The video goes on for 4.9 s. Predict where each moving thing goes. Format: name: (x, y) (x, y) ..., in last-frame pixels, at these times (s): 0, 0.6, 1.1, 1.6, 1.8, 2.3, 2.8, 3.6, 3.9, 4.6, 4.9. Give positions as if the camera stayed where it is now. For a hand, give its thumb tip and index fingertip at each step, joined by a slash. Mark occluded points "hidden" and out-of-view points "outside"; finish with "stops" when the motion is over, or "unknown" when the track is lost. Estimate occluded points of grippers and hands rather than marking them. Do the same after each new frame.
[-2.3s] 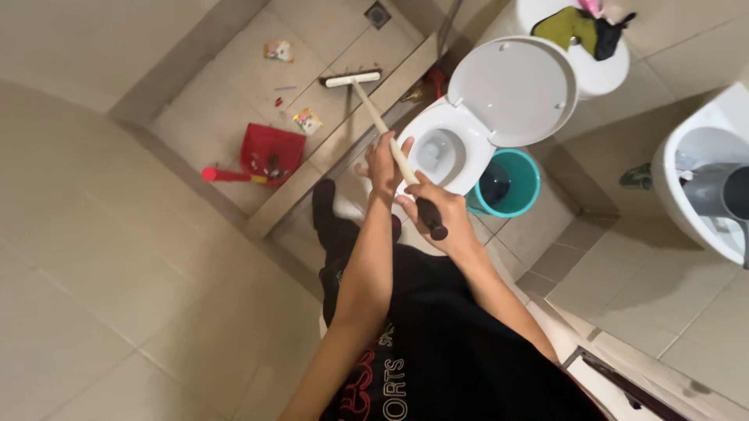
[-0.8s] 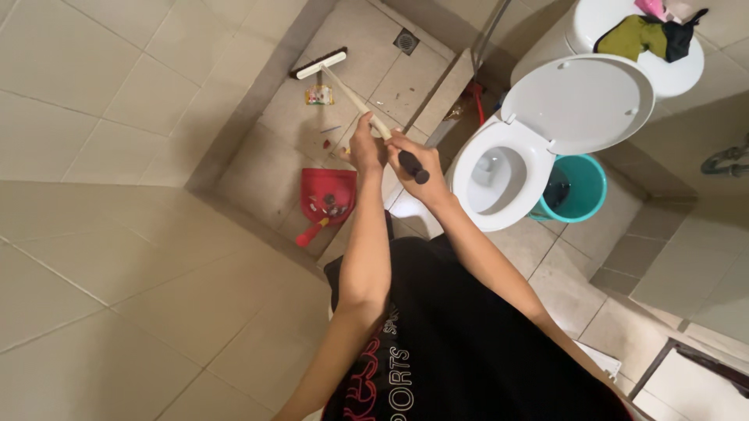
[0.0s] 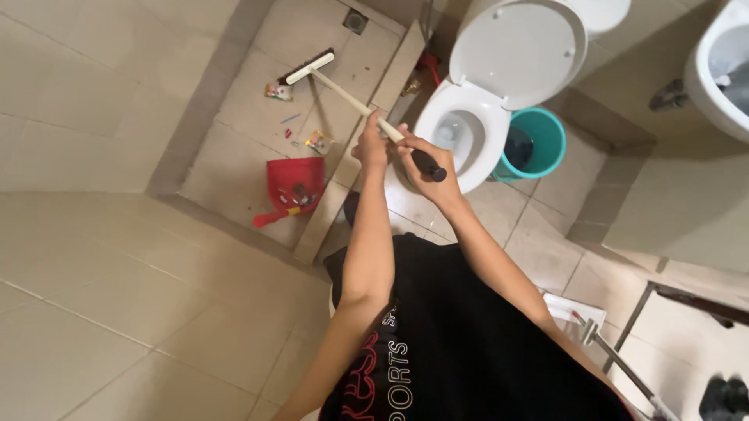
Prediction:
cream-handled broom: (357, 105) (406, 158) (398, 124) (384, 74) (376, 71) (361, 77) (371, 96) (403, 158) (415, 148) (394, 81) (386, 53)
left hand: (405, 131)/(378, 115) (439, 171)/(426, 162) (435, 149)/(428, 139) (406, 102)/(410, 111) (402, 123)/(400, 103) (391, 122)/(394, 101) (409, 131)/(400, 123) (426, 169)/(426, 162) (441, 159)/(437, 158) (417, 110)/(415, 105) (406, 96)/(410, 81)
right hand: (401, 151)/(401, 142) (447, 222)/(450, 214) (429, 190)/(436, 183) (390, 126)/(393, 123) (379, 115)/(381, 111) (364, 120)/(365, 119) (388, 146)/(389, 142) (429, 222)/(430, 213) (446, 216)/(452, 215) (399, 149)/(401, 139) (388, 117)/(391, 104)

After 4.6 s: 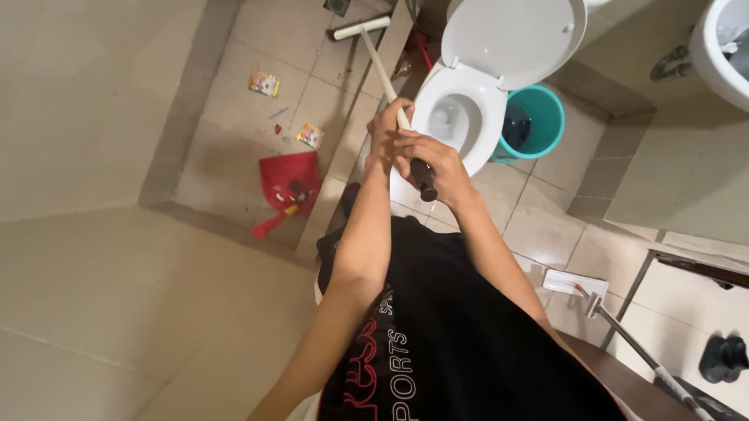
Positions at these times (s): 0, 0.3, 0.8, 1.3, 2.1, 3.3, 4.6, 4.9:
cream-handled broom: (387, 87) (377, 56) (362, 35) (364, 48) (384, 127) (407, 138) (371, 98) (353, 117)
left hand: (413, 111)/(410, 105) (400, 97)/(403, 80) (393, 75)/(389, 60) (398, 85)/(369, 55) (417, 134)/(391, 118) (433, 147)/(417, 133) (372, 172)/(390, 142) (370, 189)/(377, 159)
right hand: (399, 164)/(400, 154) (385, 129)/(387, 116) (369, 106)/(371, 60) (368, 104)/(362, 100) (443, 181)/(431, 185) (447, 225)/(452, 229) (358, 187)/(368, 173) (342, 212)/(350, 200)

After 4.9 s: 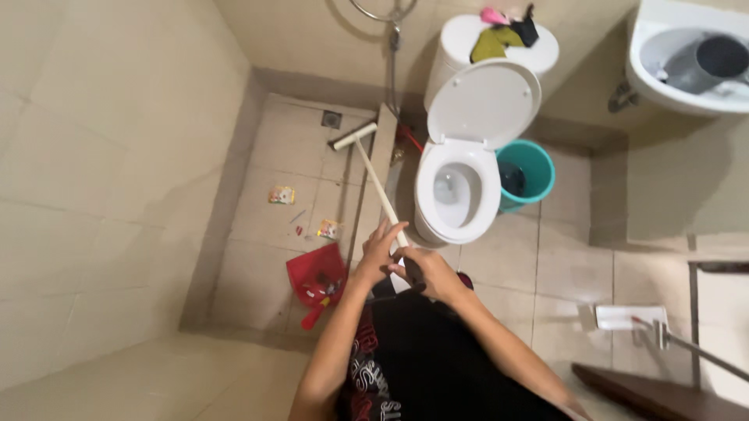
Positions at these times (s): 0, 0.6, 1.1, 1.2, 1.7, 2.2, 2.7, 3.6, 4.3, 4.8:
cream-handled broom: (379, 189) (372, 217) (368, 214) (363, 211) (347, 202) (362, 220) (366, 227) (342, 220) (352, 235) (361, 224)
colorful sachet wrapper: (282, 195) (282, 195) (282, 195) (282, 195) (282, 195) (282, 195) (282, 195) (282, 195) (270, 237) (269, 235)
left hand: (405, 250)/(405, 222) (406, 261)/(410, 249) (411, 242)/(404, 236) (411, 242)/(407, 234) (383, 232)/(376, 216) (389, 256)/(379, 226) (393, 249)/(388, 232) (379, 255)/(371, 231) (384, 252)/(379, 234) (398, 242)/(393, 229)
right hand: (391, 269)/(395, 257) (402, 304)/(394, 277) (385, 291)/(399, 291) (387, 281)/(400, 286) (361, 267)/(365, 262) (376, 293)/(383, 285) (385, 305)/(393, 307) (379, 300)/(386, 294) (389, 301)/(399, 305) (406, 287)/(414, 297)

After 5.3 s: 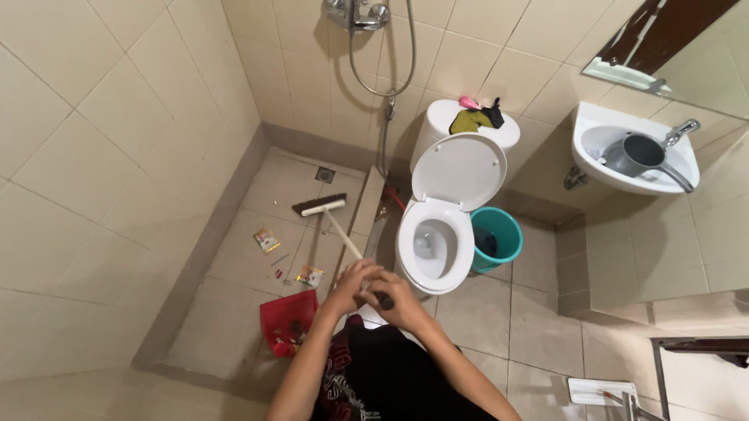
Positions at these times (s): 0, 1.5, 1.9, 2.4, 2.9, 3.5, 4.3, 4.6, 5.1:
cream-handled broom: (350, 244) (331, 239) (314, 249) (321, 252) (330, 251) (334, 222) (335, 239) (340, 246) (344, 247)
colorful sachet wrapper: (267, 240) (267, 240) (267, 240) (269, 243) (281, 250) stops
left hand: (375, 290)/(381, 268) (377, 262)/(366, 263) (343, 275)/(345, 264) (349, 277)/(347, 261) (353, 268)/(359, 262) (359, 257)/(351, 241) (365, 276)/(365, 260) (366, 273)/(362, 257) (369, 270)/(368, 259)
right hand: (362, 299)/(364, 294) (369, 297)/(377, 297) (346, 300)/(346, 289) (356, 305)/(365, 303) (377, 294)/(389, 303) (364, 286)/(369, 287) (355, 302)/(360, 301) (360, 304)/(376, 305) (387, 291)/(397, 303)

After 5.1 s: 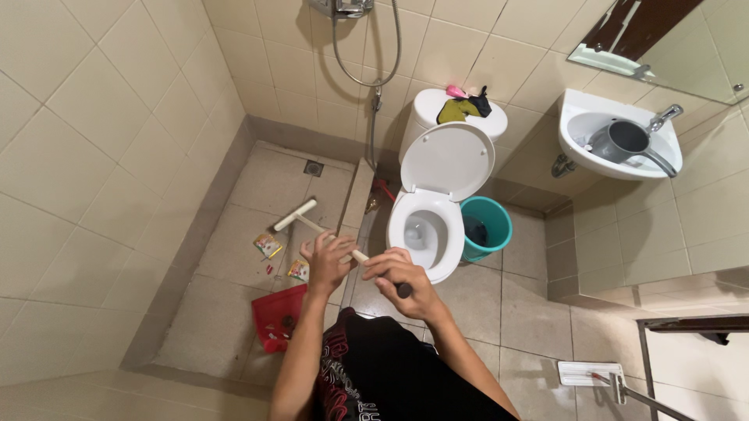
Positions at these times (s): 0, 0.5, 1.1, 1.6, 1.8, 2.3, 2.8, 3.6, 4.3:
cream-handled broom: (332, 239) (293, 239) (312, 247) (325, 251) (324, 249) (314, 228) (314, 228) (332, 236) (322, 216)
left hand: (359, 261)/(358, 250) (327, 258)/(322, 245) (346, 265)/(344, 250) (361, 271)/(361, 258) (358, 270)/(360, 256) (349, 255)/(351, 242) (348, 264)/(348, 245) (336, 310)/(331, 304) outside/(532, 385)
right hand: (376, 281)/(386, 293) (353, 279)/(349, 271) (376, 274)/(370, 271) (392, 274)/(381, 271) (393, 273)/(381, 269) (386, 272)/(375, 269) (352, 275)/(349, 254) (362, 260)/(356, 250) (344, 223)/(341, 218)

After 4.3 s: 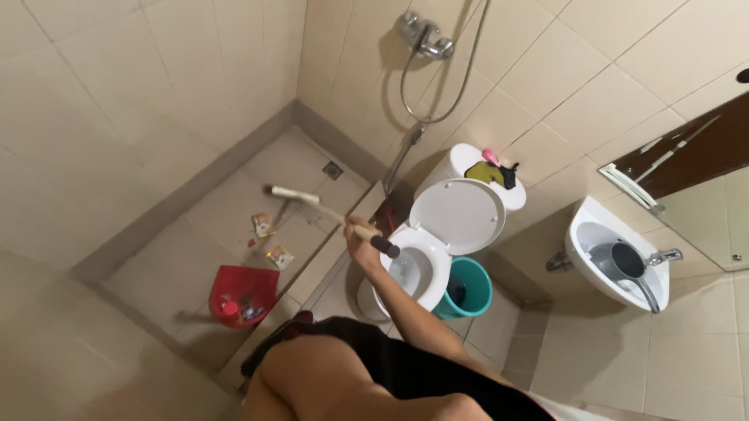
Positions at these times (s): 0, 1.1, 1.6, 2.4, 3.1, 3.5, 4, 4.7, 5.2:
cream-handled broom: (331, 215) (321, 218) (333, 231) (310, 211) (330, 230) (344, 247) (365, 267) (333, 223) (251, 205)
colorful sachet wrapper: (263, 225) (263, 225) (263, 225) (263, 225) (263, 225) (263, 225) (279, 247) (266, 241) (266, 241)
left hand: outside outside (358, 250)/(350, 228) (327, 225)/(322, 224) (360, 255)/(343, 243) (373, 294)/(347, 272) (389, 284)/(367, 274) (357, 239)/(349, 235) (294, 219)/(285, 216)
right hand: (348, 231)/(347, 225) (336, 229)/(335, 222) (359, 233)/(358, 228) (325, 235)/(331, 218) (364, 273)/(360, 264) (384, 301)/(379, 301) (425, 316)/(419, 329) (382, 269)/(381, 284) (315, 231)/(318, 250)

